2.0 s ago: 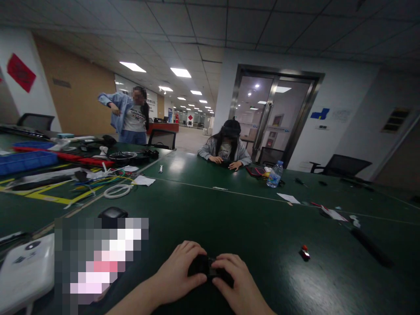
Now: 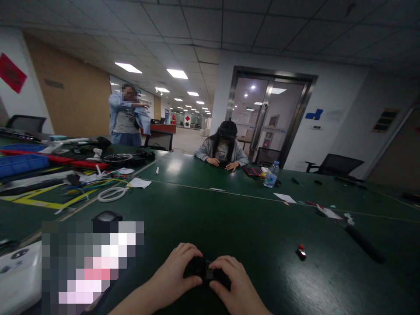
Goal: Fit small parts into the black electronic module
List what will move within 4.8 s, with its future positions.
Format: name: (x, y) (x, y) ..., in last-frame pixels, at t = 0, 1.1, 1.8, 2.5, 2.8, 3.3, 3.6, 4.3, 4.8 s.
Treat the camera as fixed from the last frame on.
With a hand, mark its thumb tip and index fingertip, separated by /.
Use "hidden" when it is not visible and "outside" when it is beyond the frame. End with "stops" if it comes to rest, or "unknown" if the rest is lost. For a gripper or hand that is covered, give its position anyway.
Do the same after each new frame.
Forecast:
small black and silver part: (209, 272) (208, 272) (209, 273) (210, 271) (209, 272) (209, 272) (210, 270) (231, 247) (242, 239)
right hand: (215, 286)/(209, 272) (214, 287)/(210, 265) (214, 285)/(210, 263) (215, 283)/(210, 262) (213, 288)/(208, 271) (214, 288)/(206, 273) (215, 280)/(208, 269) (232, 252)/(230, 242) (245, 241)/(242, 234)

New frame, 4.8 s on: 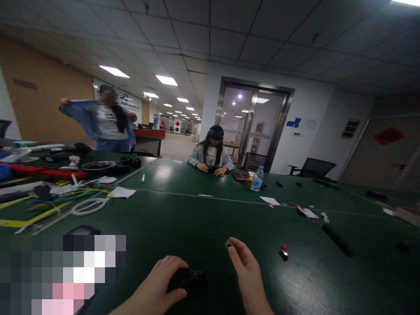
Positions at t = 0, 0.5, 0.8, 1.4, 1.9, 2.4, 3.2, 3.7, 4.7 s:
small black and silver part: (228, 244) (233, 242) (236, 243) (239, 243) (238, 243) (236, 242) (238, 243) (233, 242) (215, 254)
right hand: (230, 246)/(229, 240) (236, 244)/(235, 236) (241, 243)/(238, 237) (242, 244)/(241, 238) (239, 244)/(238, 239) (237, 244)/(237, 240) (240, 244)/(238, 239) (235, 245)/(234, 240) (216, 258)/(215, 250)

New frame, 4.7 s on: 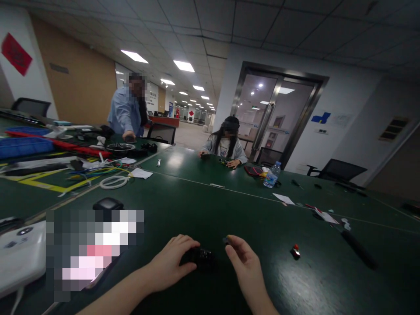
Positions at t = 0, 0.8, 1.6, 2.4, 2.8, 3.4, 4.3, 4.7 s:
small black and silver part: (226, 241) (204, 260) (203, 257) (203, 260) (203, 259) (203, 258) hidden hidden
left hand: (192, 267)/(202, 249) (192, 267)/(202, 248) (193, 262)/(202, 248) (192, 262)/(203, 257) (192, 263)/(204, 254) (192, 263)/(203, 253) (193, 262)/(207, 262) (191, 265)/(201, 255)
right hand: (227, 245)/(225, 237) (207, 271)/(201, 261) (212, 269)/(209, 244) (210, 268)/(204, 256) (210, 269)/(204, 252) (210, 268)/(203, 253) (210, 271)/(204, 252) (208, 267)/(200, 259)

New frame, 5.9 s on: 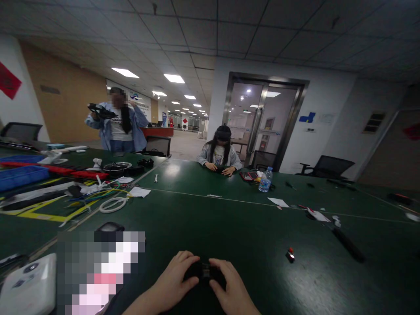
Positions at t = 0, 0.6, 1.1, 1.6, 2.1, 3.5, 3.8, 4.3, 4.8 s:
right hand: (214, 285)/(209, 265) (213, 285)/(208, 268) (212, 281)/(208, 267) (213, 284)/(207, 271) (208, 280)/(201, 271) stops

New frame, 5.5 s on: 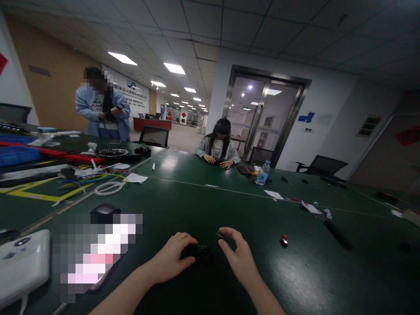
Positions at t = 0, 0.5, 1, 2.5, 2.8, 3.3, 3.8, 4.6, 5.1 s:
small black and silver part: (219, 235) (239, 225) (245, 221) (216, 237) (210, 244) (202, 253) stops
right hand: (221, 241)/(219, 230) (239, 228)/(239, 221) (248, 224)/(246, 217) (218, 241)/(216, 234) (211, 250)/(208, 241) (206, 259)/(200, 251) (205, 259)/(199, 250) (204, 263)/(197, 257) (204, 261)/(197, 255)

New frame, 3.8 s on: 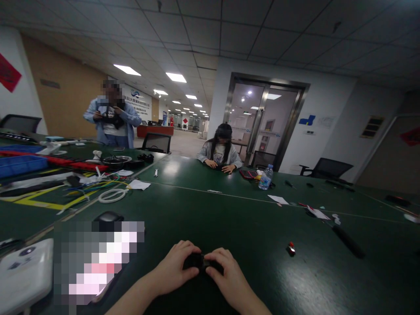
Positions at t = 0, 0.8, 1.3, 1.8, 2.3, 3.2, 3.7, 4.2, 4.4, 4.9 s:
right hand: (209, 269)/(202, 260) (207, 273)/(201, 267) (208, 271)/(201, 265) (208, 268)/(204, 270) (215, 261)/(209, 258) (213, 268)/(210, 251) stops

